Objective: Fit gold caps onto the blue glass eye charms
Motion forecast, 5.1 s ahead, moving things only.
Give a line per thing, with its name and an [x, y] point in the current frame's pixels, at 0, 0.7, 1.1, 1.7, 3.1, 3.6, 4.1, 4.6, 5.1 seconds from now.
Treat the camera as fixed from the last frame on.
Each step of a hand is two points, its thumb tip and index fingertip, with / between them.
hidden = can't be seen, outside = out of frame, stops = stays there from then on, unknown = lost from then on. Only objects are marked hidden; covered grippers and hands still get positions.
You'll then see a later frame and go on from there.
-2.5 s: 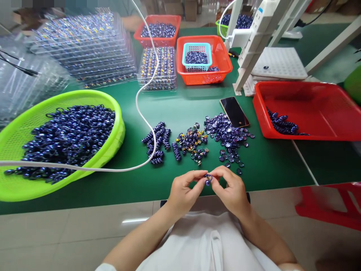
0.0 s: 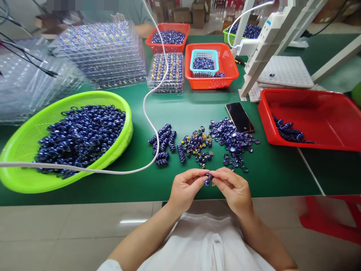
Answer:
blue glossy charm: [208, 181] [208, 180] [213, 180] [212, 180] [209, 188] [196, 184] [58, 140] hidden hidden
small charm piece with gold fitting: hidden hidden hidden hidden hidden hidden [209, 155] [209, 166] [213, 177]
left hand: [209, 178]/[209, 174] [206, 178]/[211, 172] [208, 183]/[213, 176] [207, 180]/[212, 175] [216, 196]/[217, 184] [202, 195]/[199, 172] [119, 150]/[113, 131] [191, 169]/[191, 156] [211, 178]/[211, 173]
right hand: [214, 180]/[210, 175] [213, 178]/[208, 174] [213, 178]/[210, 173] [214, 178]/[210, 174] [211, 193]/[206, 189] [199, 189]/[191, 180] [217, 160]/[209, 152] [214, 166]/[211, 164] [221, 179]/[217, 175]

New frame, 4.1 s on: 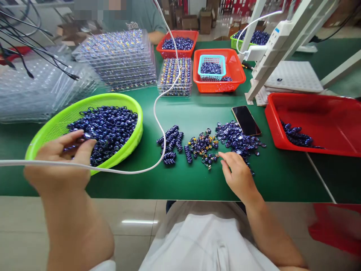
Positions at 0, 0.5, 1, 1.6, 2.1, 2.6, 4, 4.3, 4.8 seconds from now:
small charm piece with gold fitting: [216, 157] [216, 168] [220, 178] [218, 182] [216, 185] [215, 184] [208, 184] [211, 186] [217, 178]
blue glossy shell piece: [190, 160] [190, 160] [190, 160] [190, 160] [189, 161] [188, 161] [206, 169] [209, 168] [215, 175]
left hand: [136, 147]/[131, 130] [198, 169]/[199, 156] [218, 179]/[218, 174] [216, 185]/[221, 181] [199, 172]/[198, 162] [188, 164]/[191, 160] [208, 173]/[206, 160] [209, 173]/[210, 166] [212, 179]/[215, 173]
right hand: [223, 162]/[216, 154] [221, 168]/[218, 165] [228, 181]/[224, 177] [221, 181]/[218, 181] [219, 183]/[217, 187] [218, 183]/[219, 188] [214, 184]/[212, 186] [217, 188]/[215, 190] [222, 177]/[222, 181]

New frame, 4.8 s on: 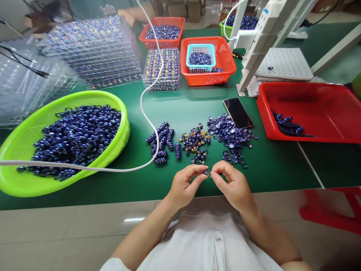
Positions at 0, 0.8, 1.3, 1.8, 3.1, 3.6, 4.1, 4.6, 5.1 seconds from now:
right hand: [214, 173]/[214, 177] [211, 174]/[211, 178] [208, 174]/[211, 178] [209, 173]/[207, 171] [212, 174]/[212, 176] [216, 184]/[207, 181] [217, 179]/[210, 174] stops

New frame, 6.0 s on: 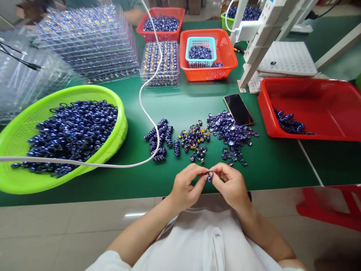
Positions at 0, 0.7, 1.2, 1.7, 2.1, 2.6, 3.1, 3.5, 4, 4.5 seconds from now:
small charm piece with gold fitting: [210, 178] [206, 172] [200, 164] [199, 167] [205, 172] stops
small blue oval cap: [225, 157] [225, 153] [208, 164] [208, 169] stops
left hand: [206, 177]/[211, 175] [205, 171]/[206, 168] [203, 163]/[203, 162] [203, 166]/[202, 163] [204, 169]/[204, 165] [205, 170]/[205, 166] [204, 171]/[206, 166] [202, 174]/[208, 169] [203, 174]/[209, 171] [202, 172]/[206, 171]
right hand: [211, 174]/[209, 175] [227, 149]/[225, 150] [212, 170]/[207, 165] [212, 174]/[209, 171] [210, 172]/[209, 169] [211, 172]/[208, 169] [210, 172]/[208, 169] [212, 172]/[208, 171] [214, 174]/[209, 171] [214, 176]/[206, 173]

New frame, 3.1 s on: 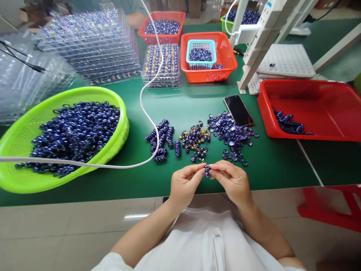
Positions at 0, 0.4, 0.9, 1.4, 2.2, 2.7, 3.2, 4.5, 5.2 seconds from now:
small charm piece with gold fitting: [207, 172] [209, 173] [209, 174] [206, 173] [213, 175] [210, 179] [210, 178] [210, 179] [209, 184]
left hand: [205, 171]/[207, 166] [203, 173]/[209, 169] [204, 173]/[210, 170] [203, 171]/[207, 170] [209, 176]/[213, 168] [208, 178]/[212, 173] [206, 176]/[212, 172] [207, 177]/[215, 171] [210, 180]/[205, 173]
right hand: [211, 172]/[209, 169] [213, 171]/[209, 170] [215, 174]/[211, 170] [215, 175]/[207, 172] [216, 174]/[215, 174] [216, 178]/[213, 177] [216, 177]/[211, 177] [212, 175]/[206, 172] [212, 182]/[205, 170]

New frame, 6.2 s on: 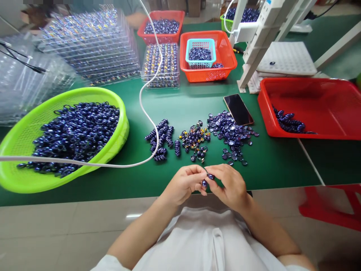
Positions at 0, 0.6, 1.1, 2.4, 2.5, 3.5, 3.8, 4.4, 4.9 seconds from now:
small charm piece with gold fitting: [207, 181] [210, 178] [210, 182] [210, 177] [209, 177] [206, 173] [208, 172] stops
left hand: [209, 175]/[206, 177] [216, 191]/[217, 167] [215, 190]/[216, 176] [209, 183]/[210, 166] [207, 181]/[212, 171] [209, 167]/[206, 170] [210, 168]/[207, 170] stops
right hand: [210, 180]/[205, 173] [210, 181]/[206, 176] [210, 185]/[207, 184] [211, 174]/[206, 163] [212, 173]/[206, 161] [211, 175]/[210, 170] [210, 176]/[207, 169] [211, 175]/[205, 167] [211, 173]/[205, 167]

